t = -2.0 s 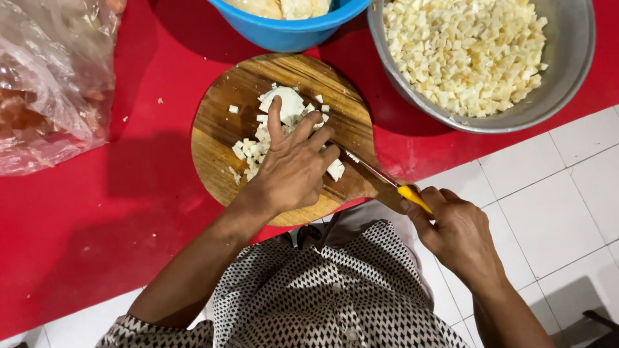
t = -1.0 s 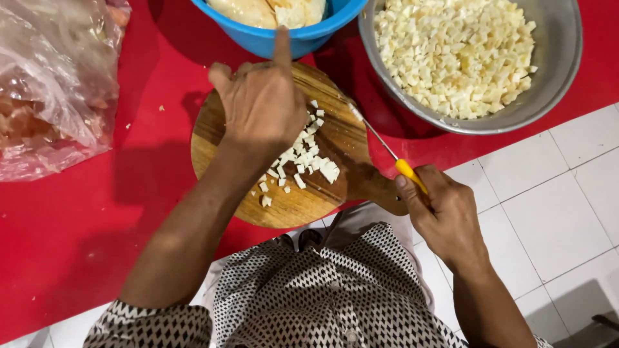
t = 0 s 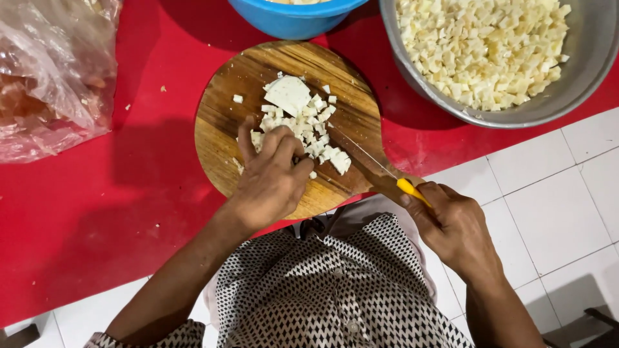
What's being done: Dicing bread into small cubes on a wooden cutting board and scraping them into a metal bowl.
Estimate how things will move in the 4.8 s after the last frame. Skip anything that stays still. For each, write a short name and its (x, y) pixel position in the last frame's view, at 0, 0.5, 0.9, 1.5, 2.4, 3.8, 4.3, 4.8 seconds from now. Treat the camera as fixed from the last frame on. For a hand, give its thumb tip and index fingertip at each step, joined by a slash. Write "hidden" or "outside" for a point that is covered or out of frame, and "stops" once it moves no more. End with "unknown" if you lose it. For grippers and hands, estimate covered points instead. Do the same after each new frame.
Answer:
yellow-handled knife: (389, 173) (387, 176) (387, 180) (296, 201) (330, 171) (325, 180) (320, 181) (319, 185)
white bread piece: (288, 95) (289, 95) (291, 97) (279, 87) (279, 173) (270, 168) stops
pile of diced bread cubes: (303, 132) (281, 126) stops
left hand: (299, 174)/(305, 174) (287, 106)/(290, 62) (279, 115)/(303, 86) (274, 94)/(285, 79) (290, 201)/(279, 162) (287, 181)/(271, 168) (286, 180)/(275, 166) (285, 179)/(278, 166)
right hand: (405, 200)/(411, 202) (405, 206)/(411, 208) (405, 210)/(409, 210) (329, 221)/(328, 219) (349, 201)/(355, 190) (344, 214)/(347, 198) (341, 213)/(349, 184) (331, 212)/(348, 207)

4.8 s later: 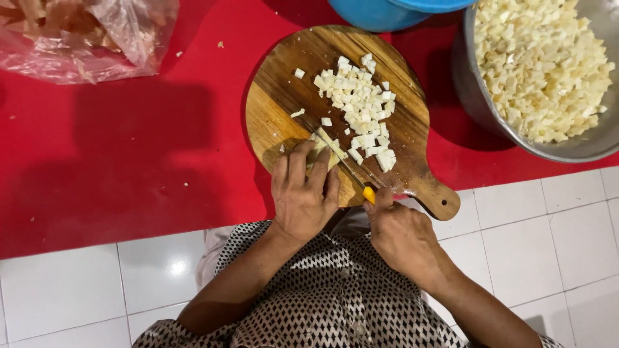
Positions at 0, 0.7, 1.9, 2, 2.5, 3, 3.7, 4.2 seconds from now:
yellow-handled knife: (356, 179) (354, 178) (352, 183) (350, 184) (354, 173) (367, 167) (391, 171) (404, 189)
left hand: (332, 165)/(329, 150) (331, 167)/(325, 156) (323, 170)/(322, 164) (323, 169)/(322, 165) (308, 162)/(307, 136) (314, 174)/(327, 148) (309, 176)/(329, 143) (349, 159)/(356, 142)
right hand: (365, 207)/(379, 206) (368, 210)/(378, 209) (366, 212)/(381, 208) (364, 211)/(379, 206) (369, 203)/(375, 214) (384, 195)/(380, 210) (405, 204)/(399, 209) (415, 231)/(414, 209)

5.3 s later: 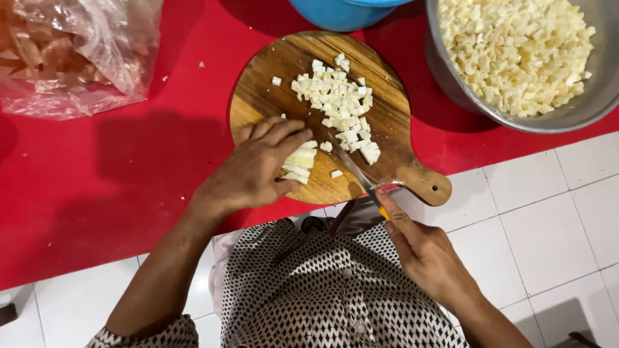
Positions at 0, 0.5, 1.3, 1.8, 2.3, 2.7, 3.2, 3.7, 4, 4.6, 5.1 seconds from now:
yellow-handled knife: (368, 188) (367, 184) (330, 179) (330, 174) (322, 176) (325, 178) (316, 175) (313, 176) (314, 174) (308, 177) (320, 169)
white bread piece: (300, 160) (310, 150) (311, 155) (304, 154) (305, 156) (302, 156) (297, 155) (295, 158) (292, 154) (288, 158) (280, 153)
left hand: (297, 189)/(310, 133) (318, 163)/(307, 134) (311, 157)/(308, 145) (307, 168)/(308, 147) (309, 165)/(308, 154) (303, 165)/(303, 149) (304, 164)/(299, 150) (302, 164)/(297, 152) (300, 163)/(294, 151) (293, 164)/(288, 156) (279, 162)/(280, 141)
right hand: (389, 231)/(380, 189) (381, 232)/(376, 188) (347, 235)/(343, 190) (345, 219)/(339, 174) (339, 228)/(328, 184) (338, 222)/(331, 175) (333, 219)/(323, 176) (334, 221)/(322, 180) (333, 216)/(321, 173) (329, 223)/(317, 184) (334, 208)/(328, 166)

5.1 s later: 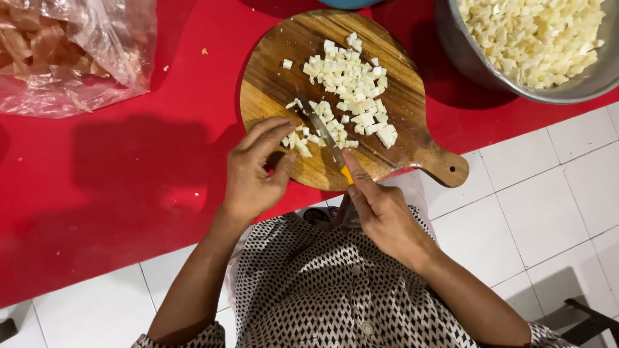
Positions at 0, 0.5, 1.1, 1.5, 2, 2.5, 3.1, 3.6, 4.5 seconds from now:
yellow-handled knife: (338, 157) (338, 165) (314, 163) (335, 161) (328, 171) (333, 162) (441, 122) (495, 98) (479, 83)
left hand: (295, 152)/(296, 128) (286, 152)/(291, 138) (281, 135)/(281, 131) (306, 154)/(296, 141) (293, 149)/(295, 149) (291, 143)/(298, 141) (405, 218)/(398, 211) (392, 165)/(400, 140) (434, 210)/(427, 216)
right hand: (354, 196)/(346, 153) (359, 207)/(348, 164) (340, 205)/(329, 159) (353, 199)/(347, 155) (352, 216)/(341, 175) (354, 205)/(342, 161) (452, 160)/(458, 135) (503, 141)/(519, 132) (483, 125)/(493, 111)

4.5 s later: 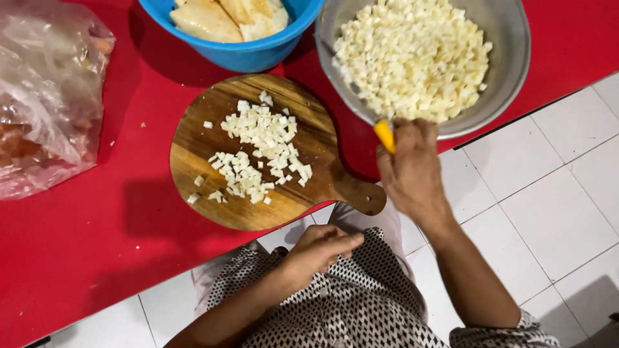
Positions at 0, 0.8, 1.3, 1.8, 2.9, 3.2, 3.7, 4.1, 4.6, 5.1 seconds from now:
yellow-handled knife: (371, 114) (441, 78) (484, 46) outside outside outside outside outside (456, 27) (461, 42)
round wooden cutting board: (254, 152) (211, 175) (111, 182) outside outside outside outside outside outside outside
pile of diced bread cubes: (259, 143) (213, 170) (125, 182) outside (381, 10) (397, 17) hidden hidden hidden hidden
left hand: (355, 234)/(353, 240) (267, 254)/(266, 250) (181, 346)/(181, 330) (280, 137)/(275, 115) (305, 63)/(303, 52) (310, 55)/(299, 49) (307, 75)/(301, 66) (304, 82)/(297, 75) (296, 95)/(270, 94) (306, 80)/(298, 44)
right hand: (382, 150)/(391, 136) (461, 110)/(460, 93) (500, 86)/(497, 73) (541, 27)/(545, 0) unknown

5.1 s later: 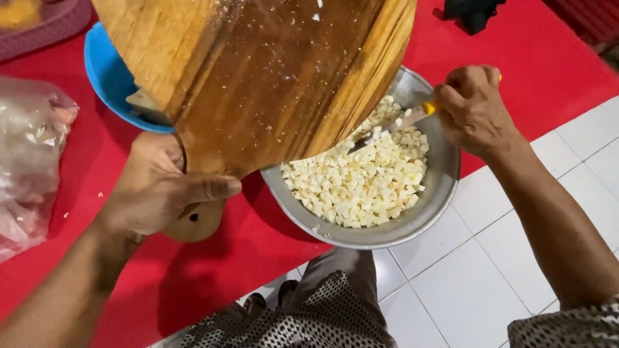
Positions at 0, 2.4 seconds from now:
yellow-handled knife: (408, 119) (407, 138)
round wooden cutting board: (256, 43) (193, 251)
left hand: (239, 184)/(236, 145) (192, 346)/outside
right hand: (450, 89)/(442, 98) (416, 144)/(441, 135)

